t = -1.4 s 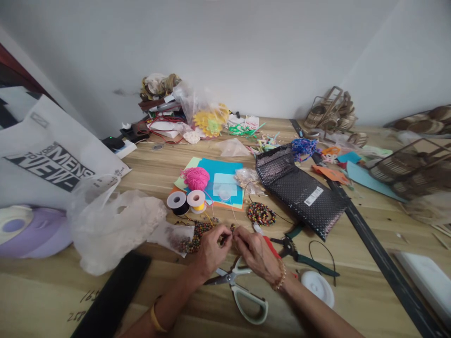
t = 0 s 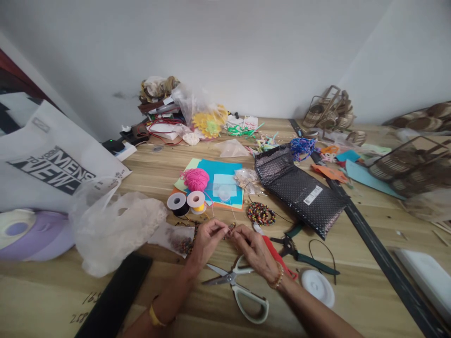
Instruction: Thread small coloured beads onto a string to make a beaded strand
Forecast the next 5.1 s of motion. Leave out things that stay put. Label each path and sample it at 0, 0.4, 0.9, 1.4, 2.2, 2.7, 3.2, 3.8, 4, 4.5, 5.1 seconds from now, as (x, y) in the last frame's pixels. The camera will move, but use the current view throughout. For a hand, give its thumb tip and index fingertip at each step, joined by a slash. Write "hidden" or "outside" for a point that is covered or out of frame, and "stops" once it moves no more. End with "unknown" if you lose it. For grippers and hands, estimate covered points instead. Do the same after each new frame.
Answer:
multicoloured bead strand on thin cord: (230, 231) (229, 231) (230, 233) (231, 237) (231, 234) (232, 244) stops
left hand: (230, 230)/(228, 233) (230, 230)/(229, 229) (230, 230)/(229, 230) (229, 233)/(231, 237) (226, 236)/(229, 241) (229, 237)/(231, 239) (228, 238)/(230, 240) (227, 240)/(230, 244) stops
right hand: (234, 234)/(231, 242) (234, 233)/(233, 242) (236, 233)/(234, 237) (237, 231)/(236, 236) (233, 240)/(228, 242) (241, 232)/(236, 230) (235, 238)/(226, 238) (233, 241)/(228, 244) (234, 239)/(230, 243) stops

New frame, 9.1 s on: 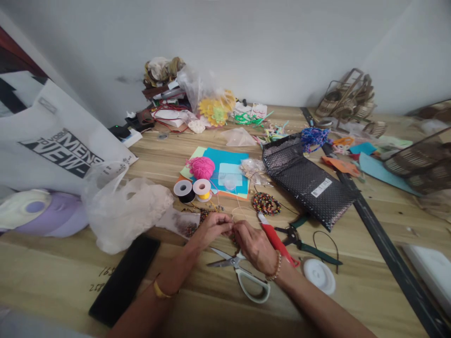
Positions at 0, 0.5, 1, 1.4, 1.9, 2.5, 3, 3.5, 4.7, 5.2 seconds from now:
right hand: (238, 234)/(232, 235) (236, 227)/(236, 232) (237, 227)/(236, 231) (238, 227)/(237, 233) (237, 228)/(235, 233) (238, 229)/(233, 232) (239, 223)/(236, 225) (239, 224)/(238, 224) stops

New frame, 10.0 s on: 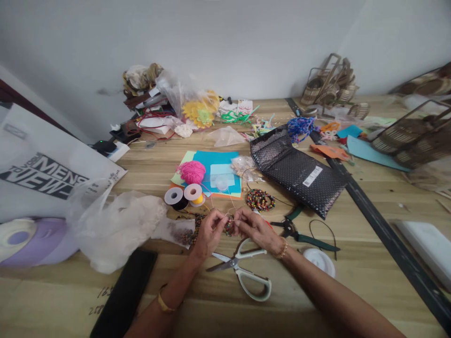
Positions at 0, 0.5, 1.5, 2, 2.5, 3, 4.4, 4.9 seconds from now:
multicoloured bead strand on thin cord: (230, 226) (231, 227) (231, 233) (233, 230) (233, 227) (232, 225) (237, 239) (236, 241)
left hand: (228, 217)/(226, 225) (230, 220)/(228, 227) (234, 222)/(231, 229) (234, 223)/(232, 230) (230, 219)/(228, 223) (234, 222)/(232, 219) (235, 237)/(234, 240) (237, 240)/(235, 241)
right hand: (234, 221)/(237, 226) (232, 224)/(235, 229) (237, 230)/(237, 237) (238, 230)/(238, 236) (235, 226)/(236, 235) (235, 219)/(234, 230) (245, 217)/(247, 236) (243, 216)/(246, 236)

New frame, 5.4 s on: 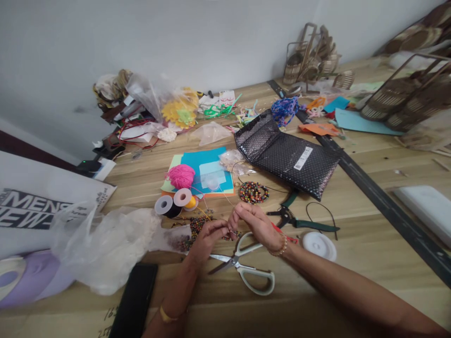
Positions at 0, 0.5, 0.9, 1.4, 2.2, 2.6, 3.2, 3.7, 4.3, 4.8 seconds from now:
multicoloured bead strand on thin cord: (232, 230) (229, 242) (231, 243) (232, 241) (223, 226) (223, 225) (223, 225) (224, 226) (224, 228) (222, 229)
left hand: (230, 230)/(233, 234) (229, 229)/(230, 232) (234, 233)/(232, 239) (234, 235)/(234, 238) (222, 217)/(223, 224) (223, 219)/(224, 223) (220, 218)/(223, 224) stops
right hand: (237, 207)/(235, 224) (229, 228)/(228, 246) (233, 217)/(239, 238) (235, 211)/(239, 230) (226, 223)/(227, 227) (228, 221)/(229, 225) (229, 226)/(231, 230) (228, 225)/(231, 230) (225, 221)/(231, 230) (230, 229)/(232, 234)

